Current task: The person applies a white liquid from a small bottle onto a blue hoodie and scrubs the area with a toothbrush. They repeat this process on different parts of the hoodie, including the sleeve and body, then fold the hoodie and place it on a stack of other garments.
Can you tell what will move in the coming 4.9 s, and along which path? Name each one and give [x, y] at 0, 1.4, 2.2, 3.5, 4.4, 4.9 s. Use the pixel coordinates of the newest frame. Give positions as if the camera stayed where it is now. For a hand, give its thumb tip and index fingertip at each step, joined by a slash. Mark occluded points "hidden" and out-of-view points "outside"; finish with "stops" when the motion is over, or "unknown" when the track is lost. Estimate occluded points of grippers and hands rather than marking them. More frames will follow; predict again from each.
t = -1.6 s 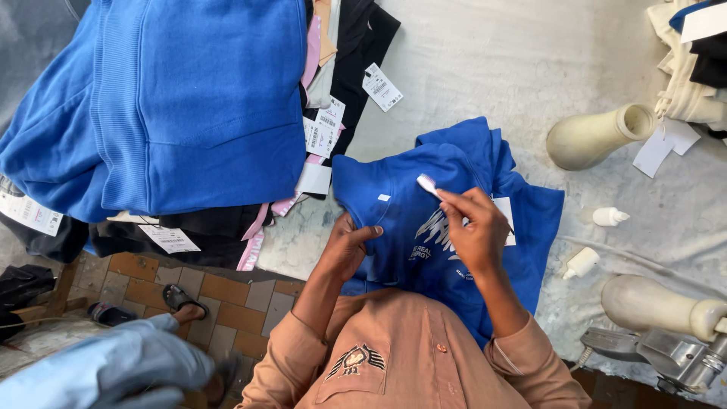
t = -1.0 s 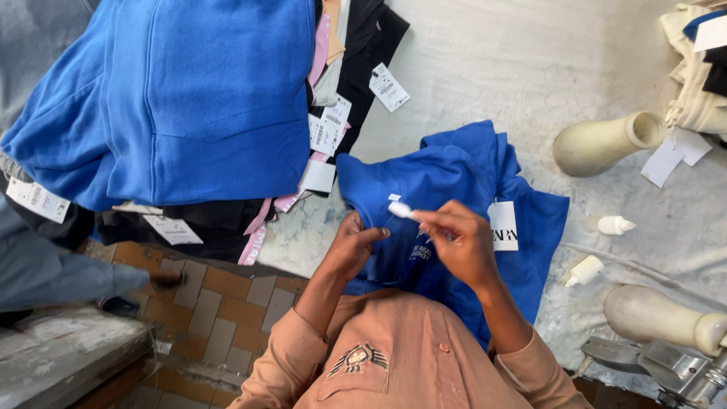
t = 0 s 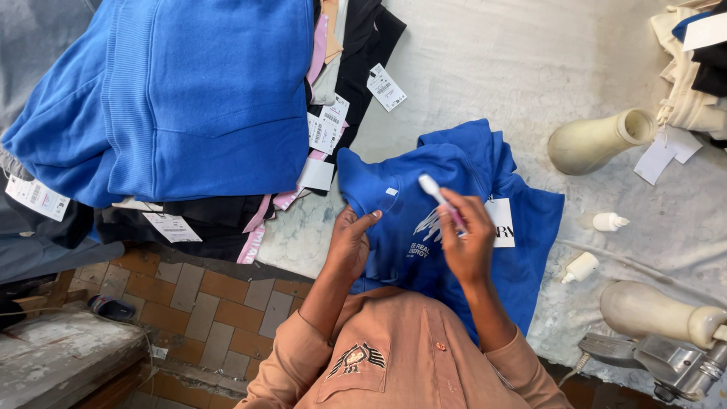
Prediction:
pink and white toothbrush: [444, 203] [592, 229] [592, 229] [414, 240] [400, 240] [410, 229]
left hand: [379, 213]/[381, 191] [392, 204]/[395, 200] [386, 191]/[375, 178] [380, 233]/[362, 189] [377, 233]/[360, 188] [373, 233]/[359, 187]
right hand: [442, 204]/[443, 190] [402, 201]/[408, 202] [524, 131]/[527, 132] [426, 252]/[415, 234] [412, 241]/[404, 233] [435, 229]/[398, 216]

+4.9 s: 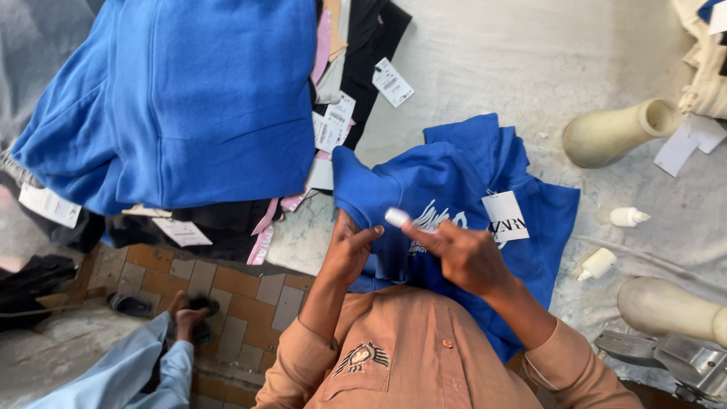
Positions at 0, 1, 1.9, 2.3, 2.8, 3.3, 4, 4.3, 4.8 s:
pink and white toothbrush: [418, 229] [419, 216] [415, 223] [433, 209] [429, 202] [430, 211] [433, 230] [431, 222] [424, 216]
left hand: [381, 232]/[365, 186] [363, 206]/[366, 184] [364, 206]/[368, 182] [373, 207]/[374, 182] [369, 205]/[374, 182] [373, 203]/[378, 179] [359, 204]/[362, 182] [365, 205]/[364, 182] [372, 215]/[366, 184]
right hand: [444, 228]/[406, 215] [438, 223]/[406, 204] [431, 225]/[399, 218] [439, 216]/[420, 197] [440, 219]/[421, 196] [440, 222]/[420, 201] [430, 233]/[411, 220] [429, 224]/[426, 206] [427, 224]/[419, 204]

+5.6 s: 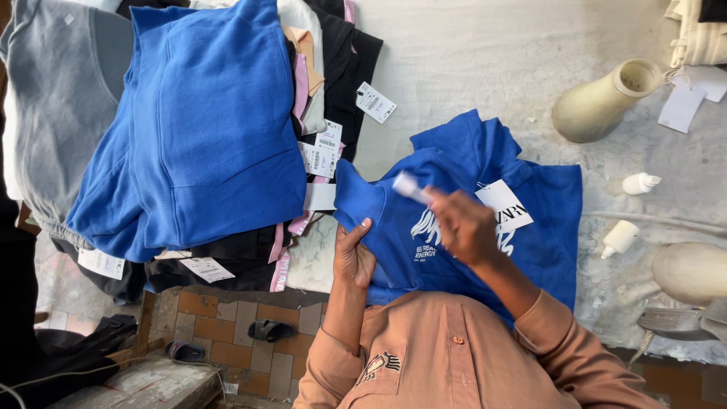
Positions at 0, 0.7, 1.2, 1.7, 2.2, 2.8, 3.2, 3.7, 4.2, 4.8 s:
blue hoodie with white print: [468, 216] [473, 229] [469, 237] [464, 248] [457, 239] [487, 238] [423, 252] outside [449, 237] [448, 230]
pink and white toothbrush: [429, 200] [417, 222] [423, 222] [557, 240] [611, 256] [610, 275] stops
left hand: [369, 221]/[363, 198] [361, 213]/[359, 192] [367, 216]/[362, 191] [362, 212]/[335, 189] [358, 227]/[344, 213] [452, 316]/[439, 270] [387, 241]/[387, 225] [318, 229]/[313, 223] [375, 112]/[358, 93] [373, 263]/[373, 256]
right hand: [433, 202]/[426, 190] [422, 226]/[417, 211] [427, 234]/[422, 220] [549, 248]/[556, 237] [588, 296]/[608, 279] [410, 265]/[424, 219] [344, 389]/[322, 356] unknown

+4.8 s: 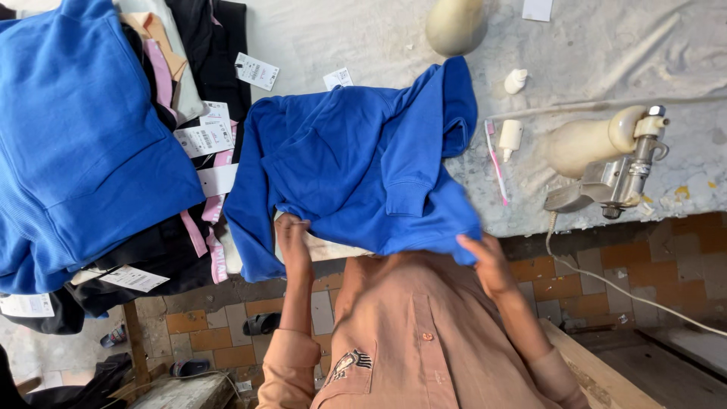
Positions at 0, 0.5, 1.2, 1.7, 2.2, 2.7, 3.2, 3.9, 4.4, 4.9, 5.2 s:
blue hoodie with white print: [358, 170] [375, 194] [372, 174] [381, 150] [372, 149] [370, 141] [366, 131] [390, 136] [376, 140] [382, 160] [381, 176]
left hand: [294, 221]/[296, 216] [336, 302]/[339, 295] [282, 130]/[291, 110] [414, 102]/[402, 84] [286, 134]/[344, 120] [276, 226]/[241, 229] [251, 278]/[259, 266] [313, 200]/[305, 181] [273, 110]/[267, 88] [329, 279]/[315, 271] [322, 266]/[325, 261]
right hand: [457, 244]/[455, 241] [484, 295]/[475, 297] [455, 164]/[450, 161] [642, 61]/outside [454, 133]/[458, 65] [422, 204]/[418, 184] [340, 247]/[321, 215] [478, 135]/[493, 93] [461, 86]/[467, 56] [460, 257]/[478, 242] [475, 268]/[472, 266]

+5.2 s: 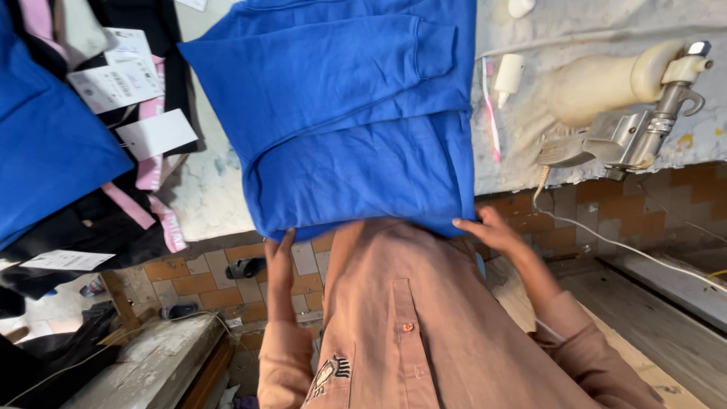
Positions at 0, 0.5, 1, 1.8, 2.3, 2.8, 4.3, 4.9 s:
blue hoodie with white print: [352, 119] [362, 153] [351, 110] [355, 97] [342, 110] [342, 113] [331, 79] [314, 66]
left hand: [290, 223]/[294, 217] [257, 265]/[265, 266] [262, 265]/[251, 257] outside [299, 119]/[292, 90] [307, 142]/[304, 145] [273, 60]/[228, 46] [248, 108]/[196, 96]
right hand: [452, 220]/[449, 217] [485, 250]/[477, 243] [483, 237]/[474, 230] [363, 89]/[356, 87] [377, 161]/[411, 115] [459, 179]/[463, 175] [413, 39]/[449, 19] [453, 64]/[492, 56]

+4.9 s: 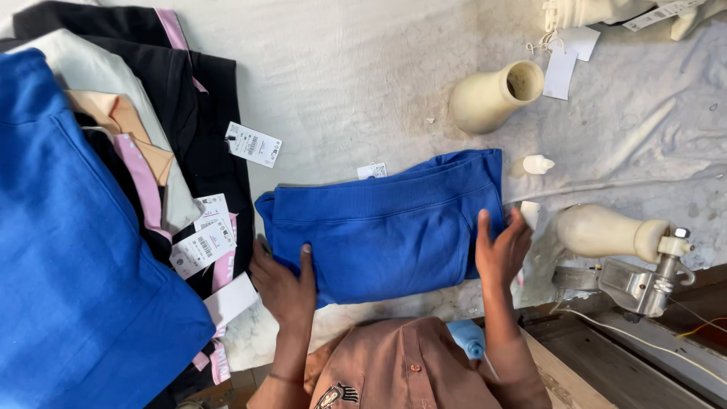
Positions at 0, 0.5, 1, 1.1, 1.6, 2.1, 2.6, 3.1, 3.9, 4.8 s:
blue hoodie with white print: [384, 233] [478, 178] outside outside outside outside outside stops
plain blue sweatshirt: [80, 261] [80, 261] [80, 261] [80, 261] [80, 261] [80, 261] [25, 244] [330, 258] [345, 246] [339, 237]
left hand: [305, 247]/[258, 240] [261, 165]/[253, 123] outside outside outside [292, 271]/[276, 262] [152, 325]/[138, 332] [368, 379]/[364, 343] [334, 188]/[293, 186] [330, 186]/[292, 190]
right hand: [482, 209]/[514, 204] outside outside outside outside unknown

